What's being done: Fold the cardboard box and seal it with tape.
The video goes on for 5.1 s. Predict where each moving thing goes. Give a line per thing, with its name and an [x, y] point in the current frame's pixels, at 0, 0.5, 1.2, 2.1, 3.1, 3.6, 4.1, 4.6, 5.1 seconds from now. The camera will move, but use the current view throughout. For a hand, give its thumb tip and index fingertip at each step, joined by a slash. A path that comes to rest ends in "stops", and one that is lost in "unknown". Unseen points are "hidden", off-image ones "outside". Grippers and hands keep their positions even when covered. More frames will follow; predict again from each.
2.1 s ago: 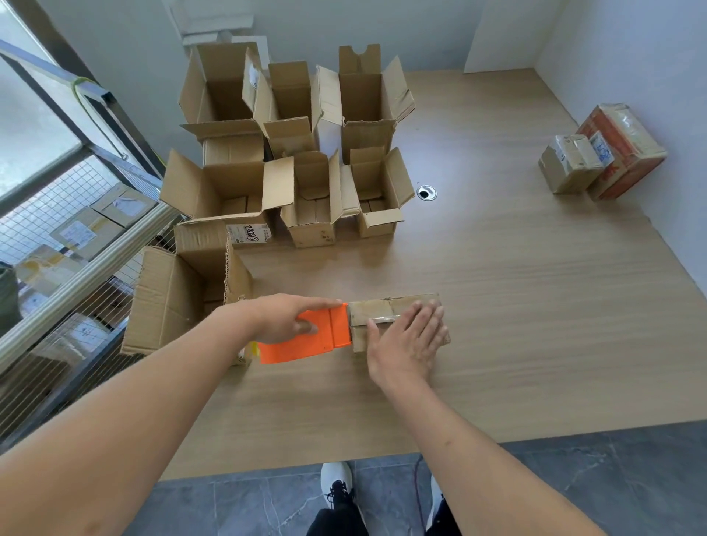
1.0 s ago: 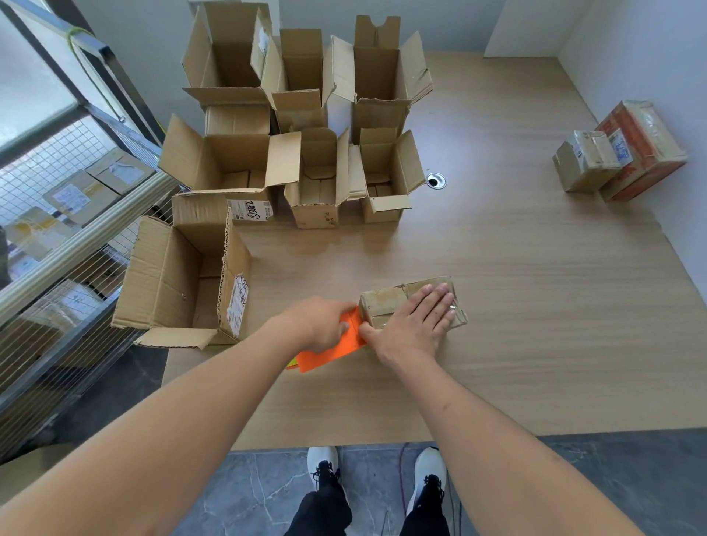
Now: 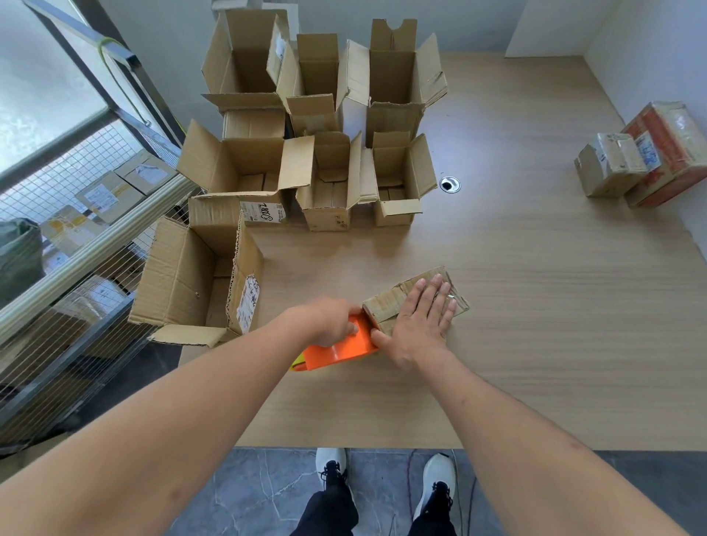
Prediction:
orange tape dispenser: [334, 346] [333, 363] [337, 359] [340, 363] [330, 339] [326, 282] [332, 275] [356, 313] [332, 347]
small creased cardboard box: [412, 303] [411, 305] [411, 307] [410, 305] [413, 300] [397, 303] [395, 313] stops
left hand: [356, 325]/[359, 313] [345, 324]/[349, 319] [346, 327]/[356, 321] [362, 339]/[363, 324] [343, 328]/[341, 291] [331, 312]/[322, 250] [336, 307]/[326, 240] [350, 320]/[372, 267] [344, 357]/[366, 309]
right hand: [372, 328]/[428, 283] [372, 327]/[427, 282] [373, 328]/[428, 283] [368, 327]/[426, 282] [374, 326]/[423, 275] [394, 343]/[385, 281] [387, 282]/[379, 255] [394, 291]/[393, 290] [429, 342]/[430, 343]

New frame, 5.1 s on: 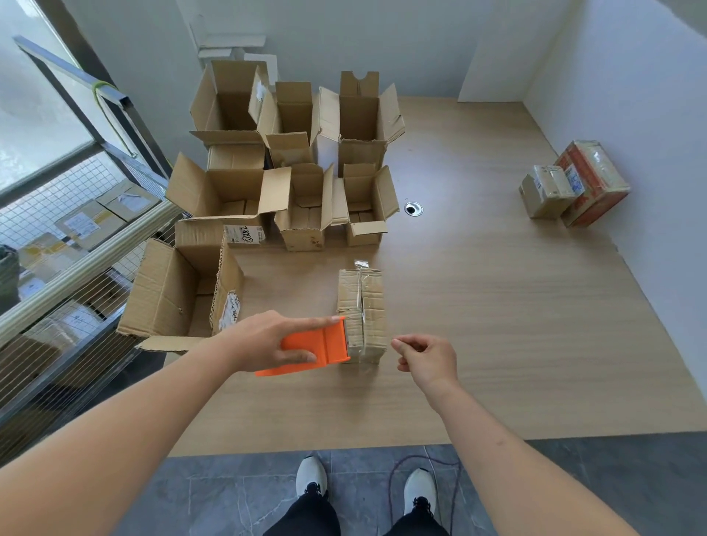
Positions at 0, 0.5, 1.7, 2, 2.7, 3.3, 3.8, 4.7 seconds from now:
orange tape dispenser: [306, 346] [306, 347] [305, 347] [292, 351] [300, 360] [293, 334] [285, 285] [288, 296]
small creased cardboard box: [361, 313] [361, 313] [361, 307] [360, 307] [358, 301] [359, 301] [370, 292] [354, 297]
left hand: [317, 355]/[336, 312] [317, 354]/[336, 314] [313, 353]/[328, 312] [301, 359]/[318, 316] [316, 355]/[327, 319] [297, 339]/[298, 291] [295, 312]/[272, 256] [291, 322]/[278, 262]
right hand: [394, 344]/[395, 344] [388, 350]/[389, 348] [376, 352]/[365, 344] [382, 347]/[366, 341] [332, 339]/[356, 328] [337, 343]/[357, 327] [378, 327]/[354, 286] [373, 343]/[346, 317]

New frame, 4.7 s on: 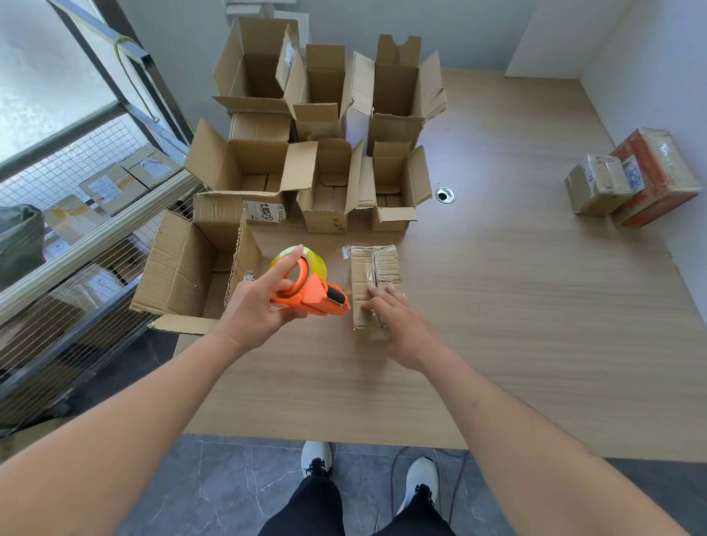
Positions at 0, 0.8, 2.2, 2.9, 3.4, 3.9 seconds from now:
orange tape dispenser: [307, 285] [330, 341] [315, 330] [324, 330] [325, 327] [317, 334]
left hand: [308, 313]/[299, 249] [321, 349]/[344, 301] [314, 334]/[342, 295] [324, 336]/[354, 297] [325, 331]/[357, 295] [317, 338]/[342, 296]
right hand: [393, 340]/[367, 311] [388, 318]/[387, 322] [415, 320]/[413, 322] [408, 321]/[407, 318] [405, 324]/[401, 317] [385, 327]/[382, 324]

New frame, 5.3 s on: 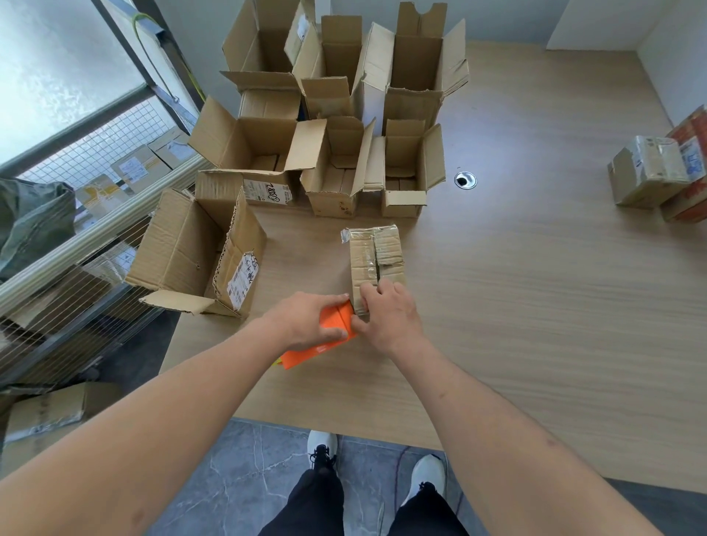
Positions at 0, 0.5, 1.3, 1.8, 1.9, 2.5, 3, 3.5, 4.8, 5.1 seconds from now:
orange tape dispenser: [320, 337] [317, 336] [316, 329] [311, 321] [305, 306] [302, 303] [296, 307] stops
small creased cardboard box: [377, 269] [374, 270] [375, 269] [376, 267] [376, 266] [377, 270] [376, 267] [378, 271] [401, 276] [405, 284]
left hand: [347, 330]/[348, 290] [346, 329]/[347, 289] [324, 319]/[323, 278] [308, 322]/[310, 285] [303, 317]/[309, 275] [325, 307]/[321, 277] [369, 325]/[365, 295] [360, 333]/[364, 301] [376, 304]/[400, 293] [374, 291]/[387, 253]
right hand: [352, 316]/[366, 302] [353, 327]/[364, 311] [359, 323]/[371, 307] [359, 325]/[373, 310] [357, 323]/[373, 307] [373, 326]/[375, 308] [396, 329]/[382, 312] [407, 316]/[407, 312] [416, 320]/[433, 286] [431, 317]/[442, 283]

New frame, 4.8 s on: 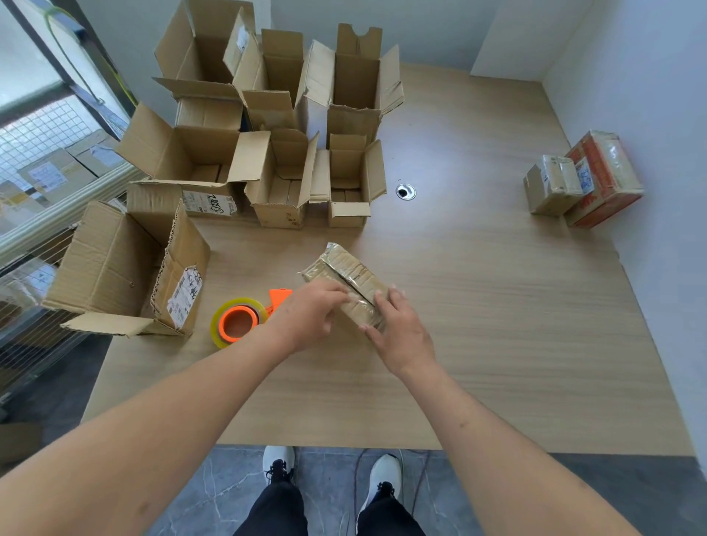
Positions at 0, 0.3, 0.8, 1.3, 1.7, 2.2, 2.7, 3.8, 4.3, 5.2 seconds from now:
small creased cardboard box: [348, 285] [353, 292] [362, 302] [348, 295] [353, 289] [355, 288] [356, 288] [353, 284] [355, 280] [598, 328]
left hand: [325, 313]/[348, 301] [323, 300]/[335, 263] [317, 318]/[341, 288] [321, 333]/[329, 324] [342, 336]/[340, 327] [333, 335]/[345, 322] [327, 332]/[346, 315] [319, 308]/[336, 283] [299, 287]/[311, 254] [564, 326]/[558, 289]
right hand: [364, 325]/[379, 293] [377, 322]/[387, 290] [391, 323]/[399, 280] [346, 319]/[360, 273] [357, 329]/[365, 321] [362, 327]/[378, 318] [373, 327]/[386, 306] [338, 314]/[384, 275] [329, 294]/[363, 255] [616, 367]/[655, 303]

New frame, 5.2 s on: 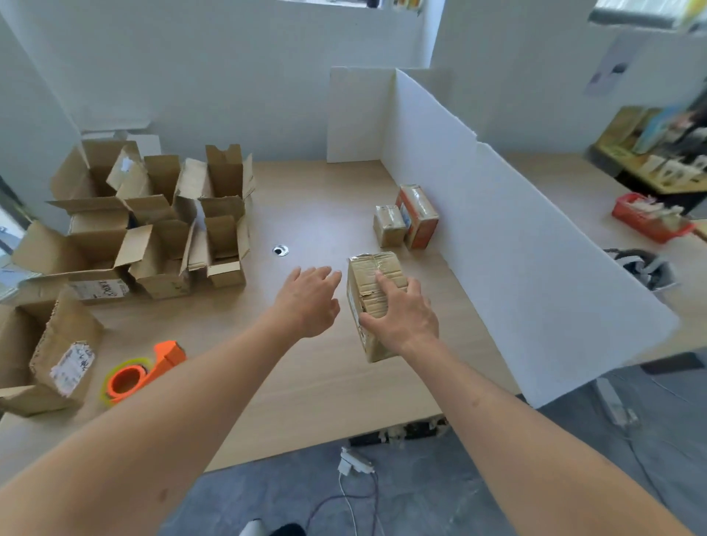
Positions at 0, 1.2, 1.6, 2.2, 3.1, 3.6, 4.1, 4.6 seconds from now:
small creased cardboard box: [378, 301] [453, 265] [441, 259] stops
small open cardboard box: [222, 252] [222, 252] [222, 252] [222, 252] [222, 252] [232, 262] [229, 292] [218, 310]
left hand: [336, 299]/[334, 279] [434, 253]/[430, 238] [428, 258]/[423, 243] [384, 250]/[374, 234] [221, 278]/[219, 261] [218, 295]/[218, 277] [186, 313]/[194, 302] [169, 314]/[174, 315]
right hand: [361, 313]/[380, 271] [445, 266]/[458, 247] [434, 260]/[446, 244] [392, 249]/[391, 239] [235, 255]/[239, 247] [235, 273]/[236, 267] [225, 303]/[220, 303] [224, 312]/[243, 308]

